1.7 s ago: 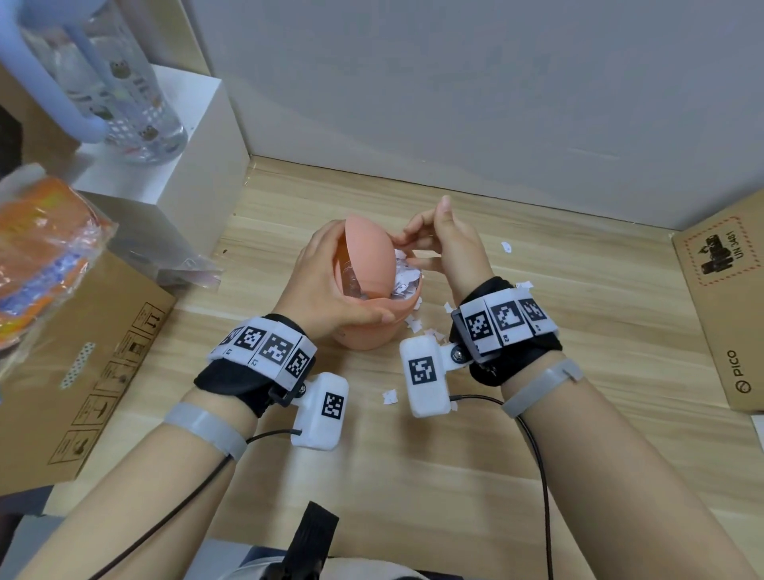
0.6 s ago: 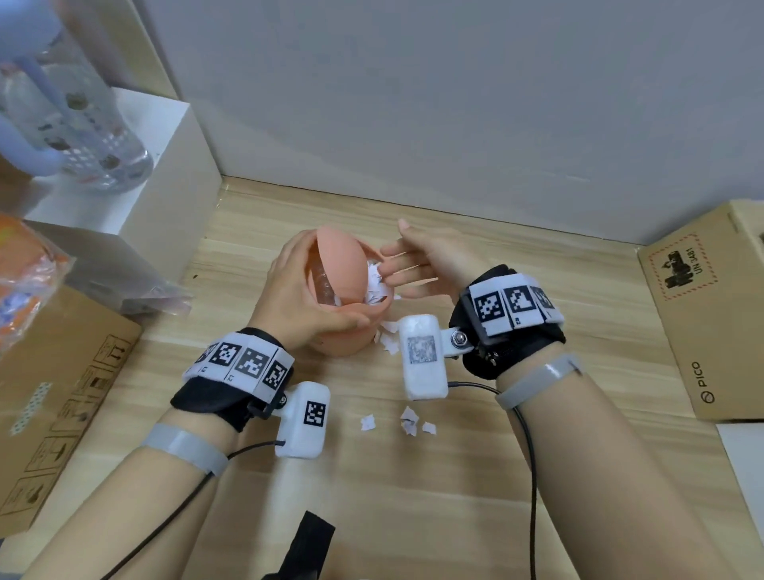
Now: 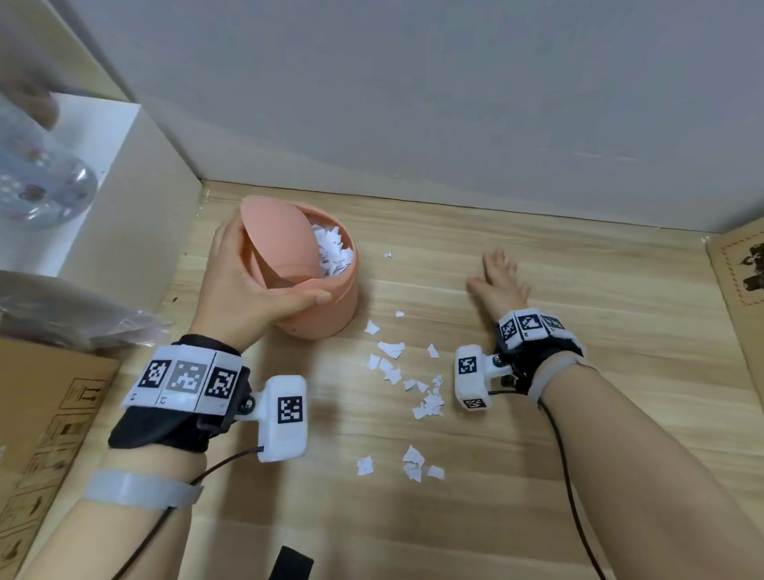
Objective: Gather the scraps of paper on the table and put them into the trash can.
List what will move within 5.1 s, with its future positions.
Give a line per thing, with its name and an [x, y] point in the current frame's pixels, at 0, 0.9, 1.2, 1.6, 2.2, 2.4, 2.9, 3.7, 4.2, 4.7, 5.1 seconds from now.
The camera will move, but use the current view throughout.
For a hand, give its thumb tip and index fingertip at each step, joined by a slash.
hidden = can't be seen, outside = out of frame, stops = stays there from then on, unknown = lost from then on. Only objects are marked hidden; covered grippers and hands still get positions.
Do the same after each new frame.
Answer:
pink swing lid: [282, 238] [274, 238] [306, 282] [321, 311] [321, 314] [321, 315] [321, 318] stops
white paper scraps: [408, 383] [411, 396] [418, 404] [406, 444] [423, 419] [407, 447] [412, 452] [387, 325] [373, 341] stops
left hand: [328, 296]/[273, 212] [316, 293]/[258, 209] [347, 350]/[288, 247] [363, 384]/[302, 270] [361, 389]/[305, 273] [362, 391]/[303, 274] [360, 393]/[306, 275] [358, 398]/[310, 276] [358, 402]/[309, 274] stops
right hand: [467, 278]/[485, 249] [390, 379]/[368, 357] [419, 348]/[405, 317] [412, 448]/[394, 406] [401, 470]/[379, 417] [386, 437]/[371, 385] [418, 467]/[409, 440] [380, 317]/[382, 324] [408, 330]/[395, 301] [437, 470]/[437, 433] [408, 490]/[401, 428]

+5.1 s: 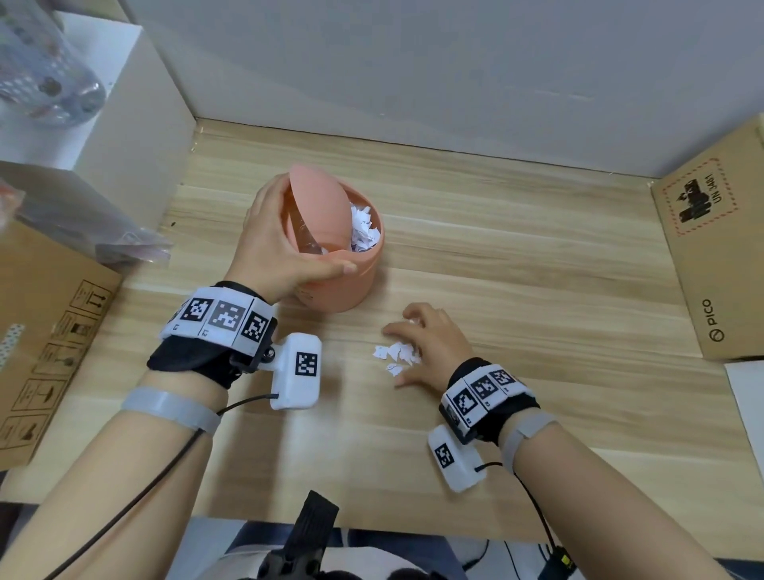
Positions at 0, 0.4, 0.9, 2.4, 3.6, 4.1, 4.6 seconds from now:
right hand: [392, 382]/[386, 334] [398, 362]/[396, 357] [411, 295]/[413, 292] [403, 355]/[401, 335] [405, 341]/[393, 340] [377, 215]/[371, 215] [410, 262]/[404, 250]

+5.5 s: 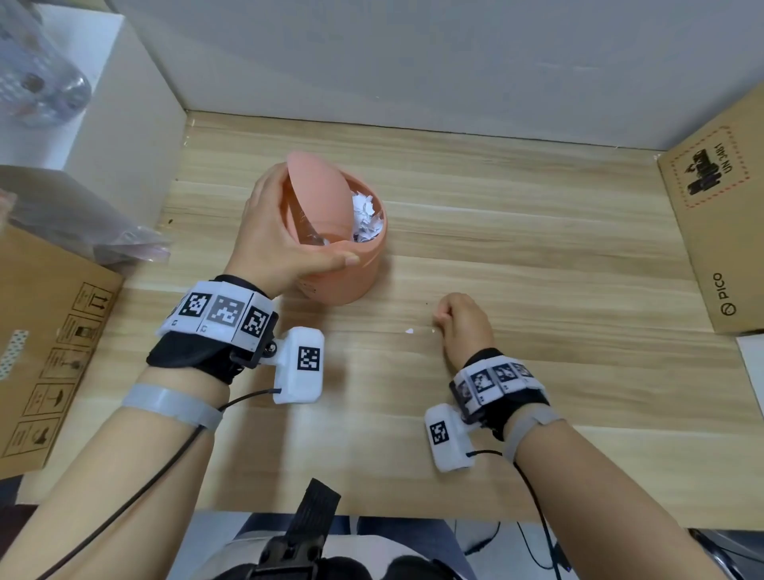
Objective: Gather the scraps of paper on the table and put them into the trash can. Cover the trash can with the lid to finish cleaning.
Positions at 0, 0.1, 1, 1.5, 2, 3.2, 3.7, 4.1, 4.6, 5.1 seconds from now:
pink swing lid: [321, 196] [321, 195] [322, 195] [322, 196] [324, 196] [333, 201] [332, 199] [301, 186] stops
left hand: [354, 256]/[302, 165] [354, 256]/[304, 164] [355, 255]/[303, 163] [355, 257]/[303, 165] [354, 255]/[306, 164] [355, 264]/[310, 163] [350, 258]/[316, 163] [320, 246]/[280, 107] [305, 209]/[293, 140] [304, 210]/[294, 143]
right hand: [444, 316]/[435, 321] [453, 317]/[449, 319] [464, 301]/[466, 294] [454, 310]/[450, 302] [415, 315]/[427, 317] [341, 176]/[333, 210] [359, 127]/[310, 201] [399, 119]/[341, 181] [353, 240]/[352, 219] [309, 231]/[341, 258]

